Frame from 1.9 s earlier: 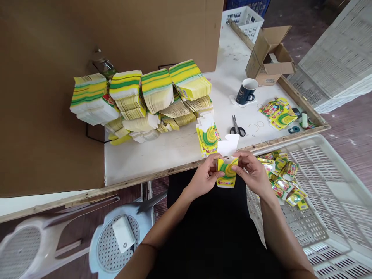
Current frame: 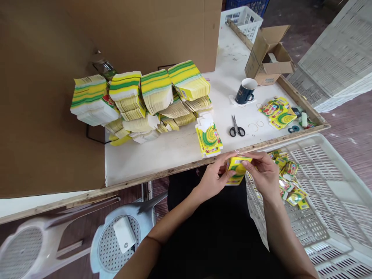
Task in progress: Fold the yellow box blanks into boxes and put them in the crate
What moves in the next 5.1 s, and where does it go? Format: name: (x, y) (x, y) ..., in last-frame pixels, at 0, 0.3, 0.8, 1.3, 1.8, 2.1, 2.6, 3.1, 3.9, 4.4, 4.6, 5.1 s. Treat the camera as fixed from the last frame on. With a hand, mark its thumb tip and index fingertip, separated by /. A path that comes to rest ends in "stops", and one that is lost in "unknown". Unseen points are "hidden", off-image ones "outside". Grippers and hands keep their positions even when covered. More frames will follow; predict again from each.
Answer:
yellow box blank: (209, 136) (208, 136) (224, 146) (217, 157) (224, 157) (225, 167) (226, 169) (227, 169) hidden hidden hidden hidden
yellow box blank: hidden hidden (201, 134) (201, 134) (201, 134) (201, 134) (201, 134) (201, 134) (207, 136) (224, 147) (223, 150) (212, 158)
left hand: (236, 170)/(235, 152) (219, 153)/(218, 141) (222, 166)/(217, 142) (218, 161)/(223, 158) (224, 165)/(217, 146) (225, 170)/(221, 159) (227, 170)/(226, 155) (229, 171)/(225, 155) (215, 153)/(217, 144) (227, 175)/(236, 171) (222, 169)/(219, 148) (218, 162)/(224, 157)
right hand: (245, 159)/(246, 154) (264, 154)/(268, 151) (232, 156)/(234, 153) (224, 163)/(225, 162) (229, 162)/(233, 146) (232, 163)/(231, 158) (246, 157)/(240, 151) (230, 162)/(230, 152) (269, 154)/(271, 151) (239, 154)/(238, 152) (237, 158)/(239, 155) (225, 164)/(226, 162)

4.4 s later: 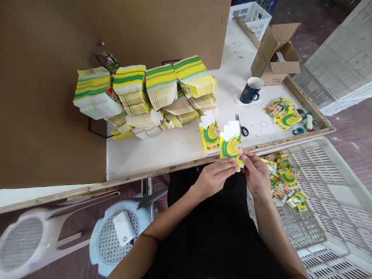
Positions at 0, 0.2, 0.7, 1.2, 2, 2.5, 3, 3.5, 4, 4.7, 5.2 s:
yellow box blank: (231, 146) (230, 150) (219, 157) (224, 158) (233, 171) (232, 169) (242, 179) hidden hidden hidden hidden
yellow box blank: (210, 135) (210, 135) (210, 135) (210, 135) (210, 135) (210, 135) (210, 135) (209, 133) (237, 147) (224, 162) (226, 158)
left hand: (230, 175)/(239, 171) (226, 169)/(223, 148) (221, 162)/(227, 157) (225, 165)/(219, 144) (230, 172)/(230, 156) (232, 170)/(230, 153) (243, 176)/(240, 156) (215, 149)/(218, 142) (235, 179)/(243, 174) (223, 171)/(235, 158) (226, 163)/(228, 152)
right hand: (243, 154)/(241, 152) (241, 158)/(242, 156) (229, 164)/(229, 162) (229, 165)/(235, 146) (255, 157)/(244, 152) (233, 163)/(234, 152) (248, 165)/(247, 156) (270, 160)/(268, 155) (242, 157)/(247, 151) (231, 163)/(230, 161) (230, 161)/(231, 164)

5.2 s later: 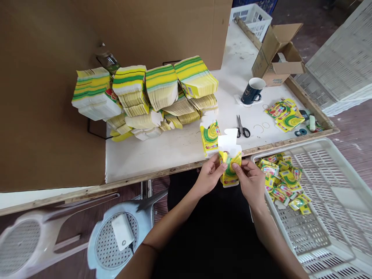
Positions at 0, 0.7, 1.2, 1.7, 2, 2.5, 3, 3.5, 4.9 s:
yellow box blank: (230, 161) (230, 160) (233, 173) (232, 171) (233, 171) (236, 174) (255, 166) hidden hidden
yellow box blank: (210, 134) (210, 134) (210, 134) (210, 134) (210, 134) (210, 134) (210, 134) (214, 137) (226, 152)
left hand: (230, 165)/(231, 154) (228, 164)/(221, 152) (230, 176)/(226, 158) (230, 174)/(225, 152) (230, 172)/(232, 156) (235, 173)/(233, 156) (236, 167)/(236, 149) (219, 157)/(221, 149) (227, 161)/(215, 141)
right hand: (233, 163)/(234, 167) (231, 164)/(234, 165) (240, 166)/(237, 159) (242, 162)/(237, 157) (238, 166)/(235, 158) (240, 162)/(238, 157) (266, 161)/(267, 158) (237, 155)/(236, 153) (228, 160)/(234, 151)

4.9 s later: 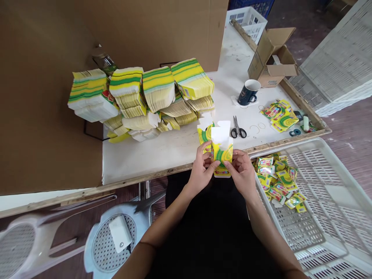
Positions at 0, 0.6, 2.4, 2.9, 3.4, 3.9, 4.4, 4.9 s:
yellow box blank: (222, 153) (229, 169) hidden hidden hidden hidden hidden hidden
yellow box blank: (205, 135) (205, 135) (210, 137) (229, 146) (218, 160) (222, 158) (224, 155) (229, 172)
left hand: (223, 161)/(211, 142) (229, 173)/(221, 149) (220, 155)/(215, 134) (229, 175)/(233, 159) (216, 171)/(229, 151) (221, 163)/(223, 160) (224, 162)/(212, 144) (229, 173)/(224, 163)
right hand: (225, 161)/(230, 152) (236, 158)/(232, 160) unknown

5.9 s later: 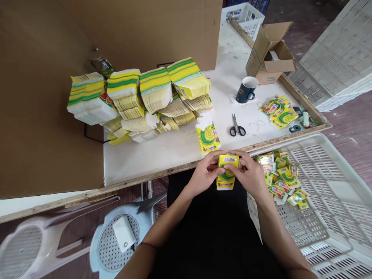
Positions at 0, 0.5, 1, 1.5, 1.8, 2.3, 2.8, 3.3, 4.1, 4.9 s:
yellow box blank: (227, 170) (268, 159) hidden hidden hidden hidden hidden hidden hidden hidden
yellow box blank: (208, 136) (208, 136) (227, 146) (217, 157) (217, 156) (220, 156) (224, 154) (227, 169) (230, 166) (268, 158)
left hand: (229, 169)/(227, 154) (224, 160)/(222, 142) (225, 170)/(232, 162) (216, 166)/(226, 157) (218, 162)/(223, 155) (222, 158)/(219, 156) (223, 162)/(213, 143) (229, 175)/(224, 159) (228, 170)/(229, 152) (227, 161)/(225, 142)
right hand: (228, 162)/(229, 153) (266, 152)/(267, 148) (234, 152)/(237, 147) (226, 160)/(225, 156) (223, 163)/(224, 156) (224, 159)/(228, 163) (226, 160)/(234, 146) (233, 163)/(230, 163) (230, 162)/(232, 153) (266, 150)/(267, 146)

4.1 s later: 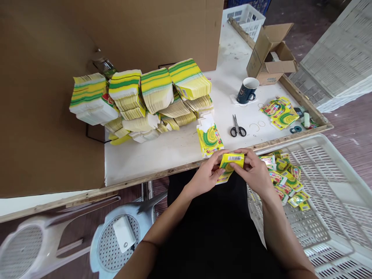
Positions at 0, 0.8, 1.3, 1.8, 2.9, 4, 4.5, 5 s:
yellow box blank: (230, 167) (269, 158) hidden hidden hidden hidden hidden hidden
yellow box blank: (210, 138) (210, 138) (229, 148) (220, 160) (226, 157) (228, 168) (230, 169) (265, 158)
left hand: (229, 171)/(230, 153) (227, 162)/(225, 142) (222, 169)/(234, 161) (218, 167)/(228, 155) (225, 165)/(218, 144) (228, 170)/(228, 153) (231, 170)/(228, 153) (226, 162)/(226, 145)
right hand: (230, 163)/(232, 153) (267, 151)/(267, 146) (240, 151)/(240, 145) (227, 159)/(227, 155) (228, 162)/(235, 144) (229, 163)/(231, 153) (237, 157)/(232, 152) (269, 153)/(269, 150)

